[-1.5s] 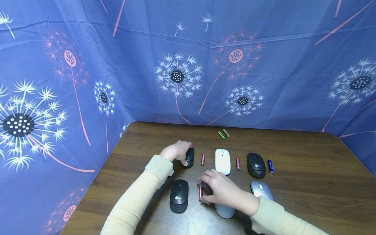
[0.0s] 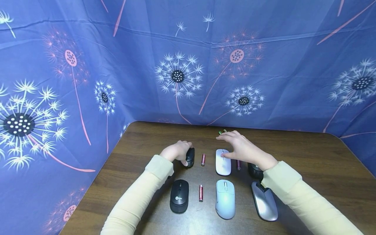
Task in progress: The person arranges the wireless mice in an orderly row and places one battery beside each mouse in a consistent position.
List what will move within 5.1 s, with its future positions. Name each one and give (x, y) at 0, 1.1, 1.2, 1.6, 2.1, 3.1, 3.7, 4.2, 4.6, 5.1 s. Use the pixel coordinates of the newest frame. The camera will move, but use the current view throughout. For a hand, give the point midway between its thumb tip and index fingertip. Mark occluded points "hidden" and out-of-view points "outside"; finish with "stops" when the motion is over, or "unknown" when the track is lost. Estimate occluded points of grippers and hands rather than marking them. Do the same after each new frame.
right hand: (223, 148) (228, 136) (227, 136) (226, 136) (225, 137) (225, 136) (224, 136) (224, 136) (226, 134) (228, 133)

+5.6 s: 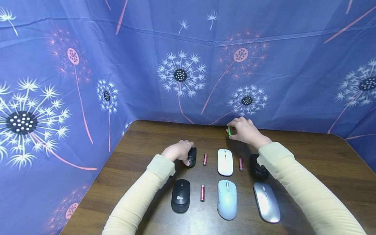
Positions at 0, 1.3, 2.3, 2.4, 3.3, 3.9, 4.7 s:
green battery: (229, 132) (244, 138) (259, 166) (260, 169) (251, 190) (246, 198) (245, 199)
right hand: (233, 132) (248, 138) (263, 168) (264, 171) (256, 192) (249, 200) (249, 201)

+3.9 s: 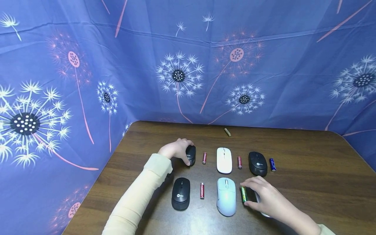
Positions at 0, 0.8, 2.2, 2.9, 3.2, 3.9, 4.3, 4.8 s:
right hand: (247, 197) (247, 197) (247, 199) (247, 198) (248, 197) (253, 173) (252, 153) (244, 138)

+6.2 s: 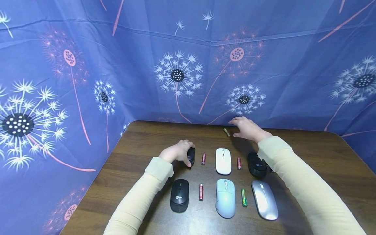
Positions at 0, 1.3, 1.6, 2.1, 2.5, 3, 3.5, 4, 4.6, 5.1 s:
gold battery: (227, 133) (227, 133) (227, 133) (227, 135) (227, 135) (230, 133) (235, 130) (240, 129) (246, 129) (253, 130)
right hand: (236, 129) (230, 134) (231, 134) (232, 136) (233, 136) (236, 134) (239, 131) (244, 130) (249, 130) (255, 132)

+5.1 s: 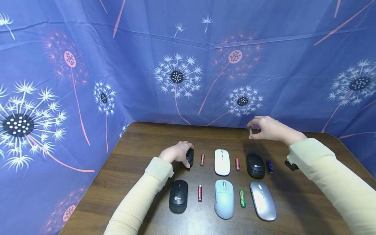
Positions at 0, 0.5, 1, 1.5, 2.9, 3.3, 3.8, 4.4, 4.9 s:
gold battery: (251, 131) (261, 136) (271, 145) (276, 158) (280, 192) (278, 195) stops
right hand: (253, 133) (264, 138) (274, 146) (279, 161) (283, 195) (282, 198) stops

